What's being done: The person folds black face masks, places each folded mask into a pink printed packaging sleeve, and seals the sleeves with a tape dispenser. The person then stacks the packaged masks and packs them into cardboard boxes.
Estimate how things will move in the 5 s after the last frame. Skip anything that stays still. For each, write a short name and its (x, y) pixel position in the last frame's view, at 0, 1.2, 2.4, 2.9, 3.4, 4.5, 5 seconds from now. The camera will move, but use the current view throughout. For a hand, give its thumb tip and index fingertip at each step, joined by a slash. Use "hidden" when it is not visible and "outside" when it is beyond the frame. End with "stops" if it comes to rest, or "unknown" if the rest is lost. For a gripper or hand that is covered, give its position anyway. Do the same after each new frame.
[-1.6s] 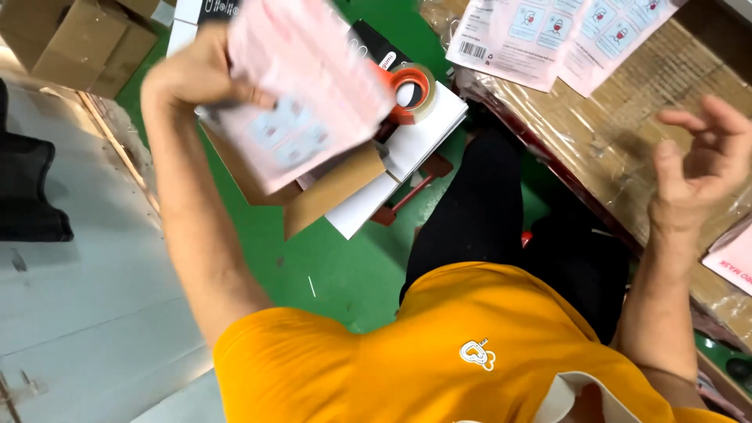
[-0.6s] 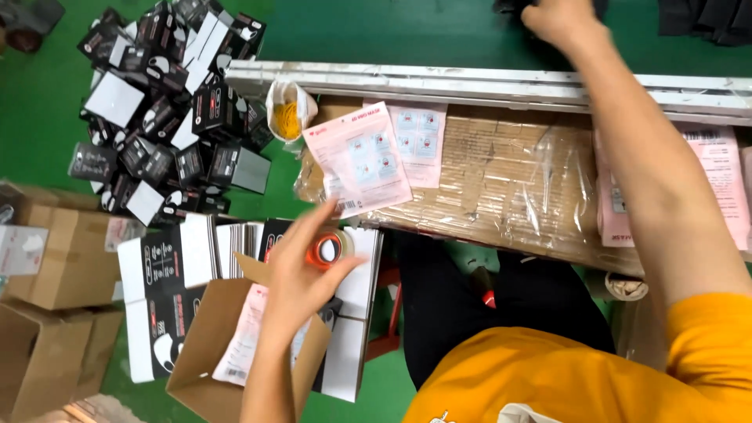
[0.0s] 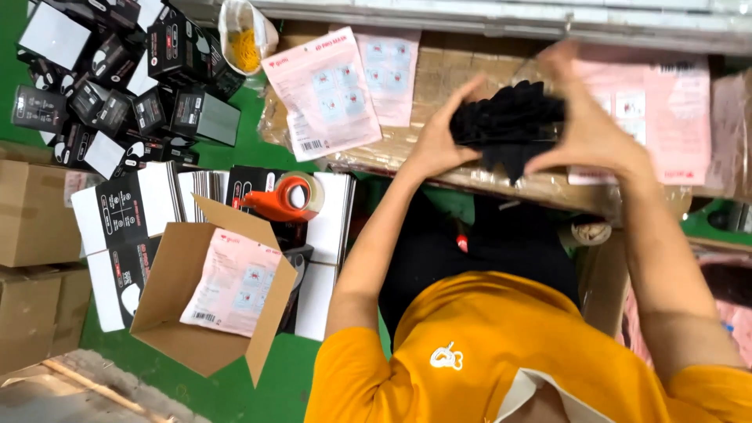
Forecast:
bunch of black face masks: (508, 123) (533, 164) (736, 158) (699, 131) (684, 137) hidden hidden
pink printed mask sleeve: (646, 115) (646, 115) (658, 119) (609, 126) (616, 123) (555, 172) (469, 134)
left hand: (483, 151)/(482, 76) (530, 184)/(566, 120) (683, 153)/(675, 152) (689, 128)/(693, 81) (661, 119)/(677, 69) (568, 153)/(569, 134) (420, 77)/(423, 104)
right hand: (529, 173)/(568, 41) (523, 165)/(578, 77) (709, 177)/(746, 163) (699, 175)/(728, 148) (707, 175)/(739, 140) (587, 172)/(602, 141) (578, 133)/(614, 87)

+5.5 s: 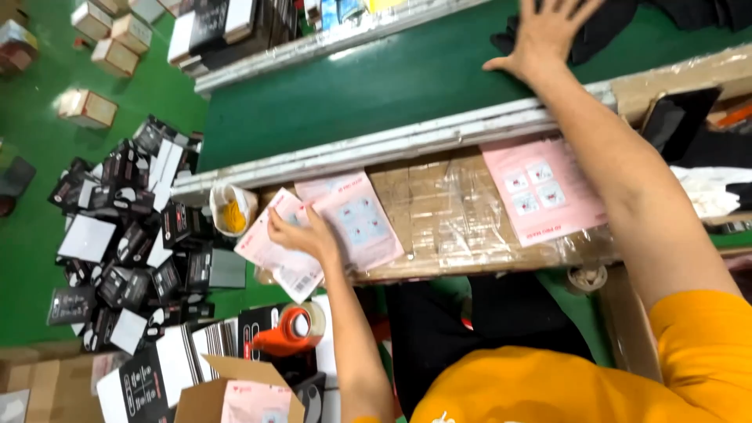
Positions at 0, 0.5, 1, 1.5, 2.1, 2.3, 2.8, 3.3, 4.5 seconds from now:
bunch of black face masks: (582, 29) (442, 175) (449, 202) (461, 213) (707, 189) (723, 198) (659, 176) (652, 163) hidden
pink printed mask sleeve: (543, 188) (543, 188) (543, 188) (543, 188) (543, 188) (560, 161) (554, 176) (570, 209) (566, 217)
left hand: (307, 207)/(267, 211) (453, 202)/(395, 132) (466, 230)/(411, 172) (467, 234)/(420, 169) (592, 190)/(590, 176) (587, 203)/(589, 199) (596, 172)/(595, 165) (576, 184)/(589, 113) (569, 212)/(567, 187)
right hand: (486, 70)/outside (472, 185)/(439, 139) (456, 222)/(456, 168) (463, 216)/(469, 177) (668, 210)/(696, 193) (680, 232)/(722, 194) (635, 186)/(650, 178) (631, 181)/(656, 154) (604, 224)/(590, 212)

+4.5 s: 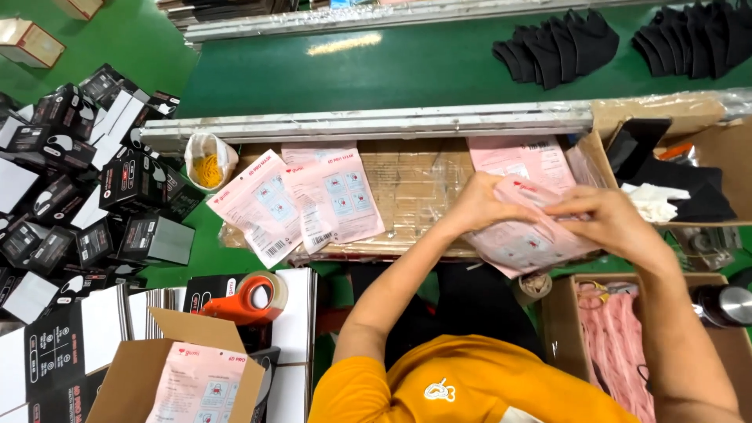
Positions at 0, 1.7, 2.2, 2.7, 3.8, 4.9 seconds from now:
pink printed mask sleeve: (529, 229) (359, 207) (358, 199) stops
bunch of black face masks: (556, 49) (558, 64) (451, 170) (444, 217) (672, 254) hidden
pink printed mask sleeve: (519, 159) (519, 159) (519, 159) (519, 159) (532, 193) (510, 205)
left hand: (533, 219)/(534, 198) (310, 175)/(271, 166) (444, 195)/(399, 114) (447, 236)/(415, 181) (544, 226)/(548, 222) (555, 220)/(568, 187)
right hand: (560, 237)/(549, 226) (480, 74)/(526, 20) (471, 175)/(449, 139) (448, 231)/(452, 186) (644, 273)/(688, 248) (569, 229)/(569, 218)

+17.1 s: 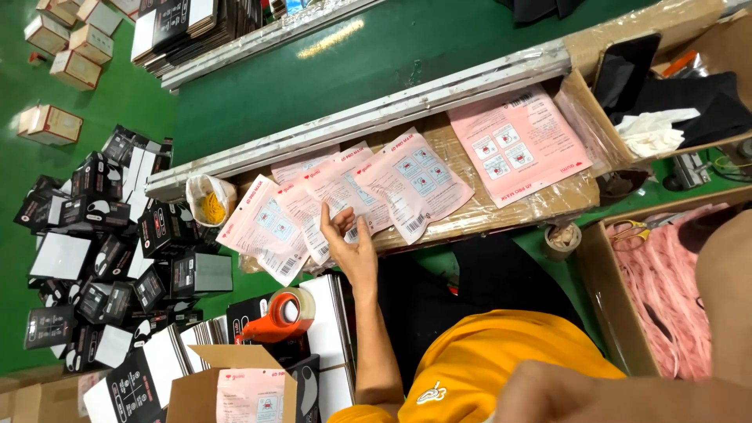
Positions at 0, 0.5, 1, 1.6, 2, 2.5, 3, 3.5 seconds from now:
pink printed mask sleeve: (311, 214) (311, 214) (298, 214) (303, 226) (315, 221) (359, 196) (280, 330) outside
pink printed mask sleeve: (350, 190) (350, 190) (343, 205) (331, 213) (332, 212) (378, 201) (292, 320) outside
pink printed mask sleeve: (414, 183) (414, 183) (405, 193) (358, 193) (347, 202) (393, 211) (300, 314) outside
left hand: (361, 219)/(323, 203) (357, 219)/(319, 204) (327, 210)/(293, 221) (329, 204)/(310, 230) (352, 216)/(318, 215) (392, 250)/(320, 217) (259, 371)/(256, 342) outside

